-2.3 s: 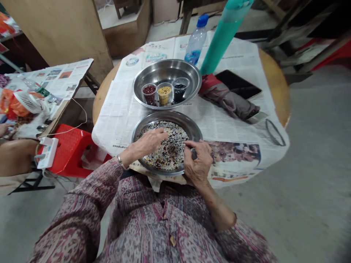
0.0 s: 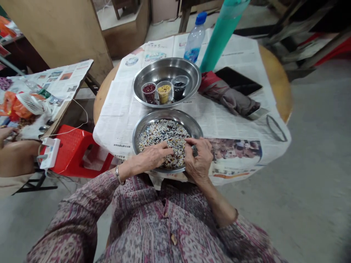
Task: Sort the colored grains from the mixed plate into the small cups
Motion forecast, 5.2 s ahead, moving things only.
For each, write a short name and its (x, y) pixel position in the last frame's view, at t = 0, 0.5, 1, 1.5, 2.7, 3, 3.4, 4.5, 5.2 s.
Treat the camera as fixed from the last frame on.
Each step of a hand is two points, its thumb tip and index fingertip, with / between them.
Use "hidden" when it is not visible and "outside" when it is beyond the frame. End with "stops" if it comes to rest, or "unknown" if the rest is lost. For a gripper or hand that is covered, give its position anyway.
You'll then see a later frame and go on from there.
left hand: (164, 156)/(171, 156) (175, 147)/(178, 130) (167, 160)/(175, 163) (167, 140)/(169, 131) (168, 145)/(173, 142) (152, 136)/(156, 138) (160, 153)/(164, 150) (164, 147)/(166, 152) (173, 151)/(178, 148)
right hand: (187, 144)/(183, 141) (188, 143)/(184, 141) (188, 143)/(184, 140) (188, 143)/(184, 140) (188, 144)/(183, 141) (187, 144)/(183, 141) (187, 143)/(183, 141) (194, 143)/(190, 140) (192, 144)/(188, 141)

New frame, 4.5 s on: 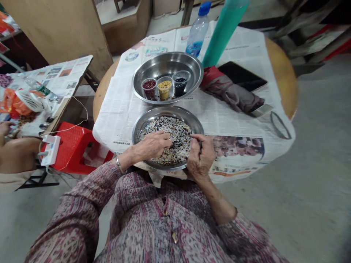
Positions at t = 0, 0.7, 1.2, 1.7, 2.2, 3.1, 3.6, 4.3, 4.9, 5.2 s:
mixed colored grains: (168, 139) (166, 139) (166, 139) (168, 143) (166, 141) (162, 140) (165, 138) (160, 137) (166, 144) (164, 142)
left hand: (164, 145)/(166, 149) (173, 149)/(179, 145) (155, 157)/(159, 161) (172, 140)/(175, 128) (175, 140)/(181, 144) (145, 145)/(149, 144) (140, 142)/(145, 134) (143, 143)/(149, 141) (143, 143)/(145, 136) (144, 144)/(143, 142)
right hand: (195, 140)/(190, 138) (192, 141)/(189, 138) (191, 140)/(187, 138) (191, 141)/(187, 138) (192, 141)/(188, 138) (163, 142)/(161, 137) (148, 154)/(145, 152) (160, 156)/(152, 145) (147, 139)/(143, 135) (166, 133)/(164, 133)

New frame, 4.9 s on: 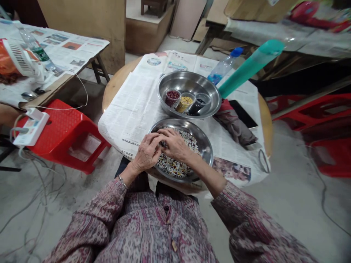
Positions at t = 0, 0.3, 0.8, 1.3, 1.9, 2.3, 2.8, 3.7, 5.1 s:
mixed colored grains: (178, 153) (174, 151) (177, 147) (178, 146) (174, 149) (177, 150) (182, 146) stops
left hand: (159, 147)/(165, 140) (159, 148)/(161, 146) (161, 149)/(162, 145) (159, 147)/(162, 149) (159, 146)/(166, 147) (158, 145)/(165, 146) (159, 143)/(163, 137) stops
right hand: (159, 143)/(155, 138) (179, 143)/(175, 142) (160, 153)/(162, 152) (165, 162)/(162, 161) (181, 154)/(180, 147) (169, 146)/(162, 142) (156, 157)/(152, 150) (161, 158)/(156, 157) (155, 155)/(152, 148)

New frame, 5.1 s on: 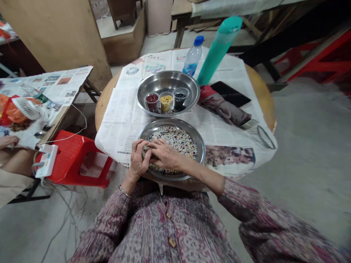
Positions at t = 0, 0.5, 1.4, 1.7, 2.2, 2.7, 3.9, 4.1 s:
mixed colored grains: (172, 145) (168, 149) (168, 152) (168, 151) (169, 145) (166, 151) (170, 149) (169, 150)
left hand: (149, 150)/(149, 144) (158, 162)/(159, 146) (164, 143)/(167, 136) (164, 149)/(168, 143) (156, 161)/(161, 163) (155, 155)/(158, 158) (164, 152)/(166, 145) (166, 150)/(170, 147)
right hand: (149, 161)/(146, 155) (179, 152)/(177, 140) (175, 142)/(170, 138) (172, 150)/(165, 148) (172, 175)/(163, 176) (165, 147)/(165, 138) (177, 151)/(174, 142) (175, 149)/(171, 142)

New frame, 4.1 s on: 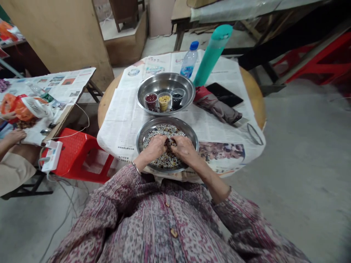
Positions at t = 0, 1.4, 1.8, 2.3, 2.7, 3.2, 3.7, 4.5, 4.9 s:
left hand: (164, 145)/(168, 143) (163, 144)/(167, 140) (157, 156)/(164, 154) (155, 158)/(157, 161) (157, 142)/(161, 141) (160, 143)/(164, 139) (161, 160)/(165, 156) (179, 136)/(175, 126) (184, 154)/(184, 152)
right hand: (172, 145)/(169, 139) (169, 145)/(165, 144) (169, 158)/(162, 157) (170, 152)/(163, 152) (171, 141)/(171, 135) (167, 143)/(164, 144) (175, 153)/(170, 151) (179, 150)/(177, 153) (192, 150)/(186, 152)

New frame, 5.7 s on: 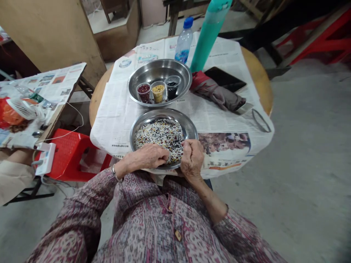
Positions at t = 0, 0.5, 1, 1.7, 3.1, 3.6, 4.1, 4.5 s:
left hand: (165, 159)/(165, 161) (172, 145)/(176, 147) (155, 155)/(154, 158) (168, 140)/(175, 132) (165, 137)/(173, 135) (159, 140)/(163, 141) (173, 152)/(177, 153) (151, 138)/(151, 132)

